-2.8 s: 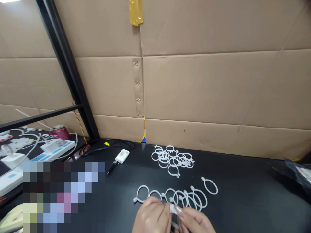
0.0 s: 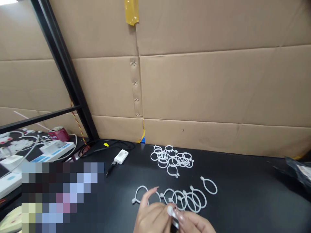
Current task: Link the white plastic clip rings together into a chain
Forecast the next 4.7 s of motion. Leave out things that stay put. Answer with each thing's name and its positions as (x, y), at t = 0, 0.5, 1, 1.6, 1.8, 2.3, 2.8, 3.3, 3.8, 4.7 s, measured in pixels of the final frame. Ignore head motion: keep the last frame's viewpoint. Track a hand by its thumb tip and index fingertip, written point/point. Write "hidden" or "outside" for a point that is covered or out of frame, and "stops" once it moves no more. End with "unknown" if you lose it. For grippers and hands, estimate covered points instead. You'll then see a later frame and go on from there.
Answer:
white plastic clip ring: (173, 170) (173, 170) (171, 171) (177, 207) (172, 215) (165, 209) (165, 209) (166, 211) stops
left hand: (167, 207)/(176, 211) (159, 196)/(163, 178) (158, 196)/(163, 178) (167, 205)/(174, 196) (167, 209)/(174, 205) (168, 198)/(168, 196) (167, 198)/(167, 197) (166, 198)/(168, 197) stops

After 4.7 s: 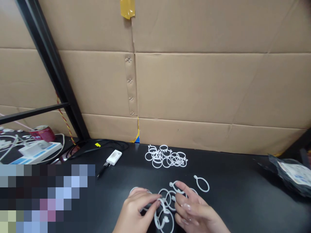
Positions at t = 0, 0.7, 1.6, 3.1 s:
white plastic clip ring: (160, 214) (159, 213) (160, 214) (158, 207)
right hand: (187, 206)/(178, 185) (188, 185)/(172, 186) (227, 207)/(183, 231) (167, 226)/(166, 206)

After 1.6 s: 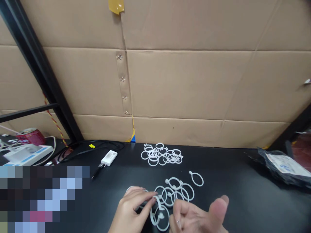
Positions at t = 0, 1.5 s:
white plastic clip ring: (155, 210) (153, 203)
left hand: (154, 198)/(158, 195) (150, 193)/(154, 192)
right hand: (218, 199)/(177, 225) (161, 221)/(161, 203)

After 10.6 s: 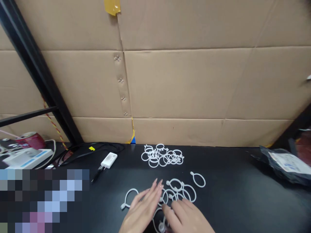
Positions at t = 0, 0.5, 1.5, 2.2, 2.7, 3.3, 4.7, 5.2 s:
white plastic clip ring: (164, 221) (171, 218) (172, 220) (169, 219) (174, 219) (175, 217) hidden hidden
left hand: (160, 218)/(161, 189) (164, 223)/(162, 188) (167, 229)/(172, 200) (163, 223)/(167, 212) (163, 219)/(163, 220) (164, 223)/(164, 206) (150, 224)/(167, 194) (153, 220)/(167, 195)
right hand: (164, 216)/(162, 210) (170, 214)/(165, 204) (175, 213)/(163, 197) (168, 219)/(160, 195) (171, 228)/(164, 200) (171, 226)/(169, 210) unknown

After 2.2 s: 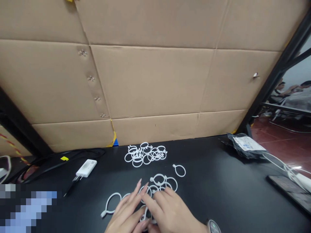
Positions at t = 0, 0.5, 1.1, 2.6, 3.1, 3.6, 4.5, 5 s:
white plastic clip ring: (145, 215) (152, 214) (151, 212) hidden hidden hidden (155, 156) (160, 158)
left hand: (145, 219)/(149, 207) (144, 216)/(145, 216) (144, 220)/(146, 203) (133, 223)/(149, 191) (136, 219)/(148, 192) (119, 192)/(141, 184) (111, 181)/(138, 183) (113, 178)/(133, 186)
right hand: (149, 215)/(141, 193) (153, 222)/(146, 197) (153, 220)/(151, 205) unknown

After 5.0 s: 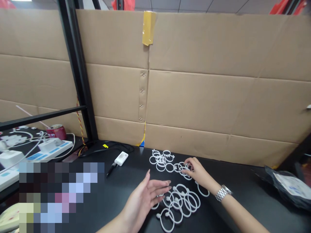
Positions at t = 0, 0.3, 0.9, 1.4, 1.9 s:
white plastic clip ring: hidden (185, 172) (192, 185) (181, 203) (172, 199)
left hand: (149, 172)/(166, 184) (151, 173)/(167, 185) (151, 175)/(168, 184) (162, 203)/(174, 188) (163, 204)/(174, 194)
right hand: (184, 167)/(183, 163) (184, 165)/(183, 162) (192, 173)/(194, 185) (183, 194)/(183, 206) (178, 194)/(177, 206)

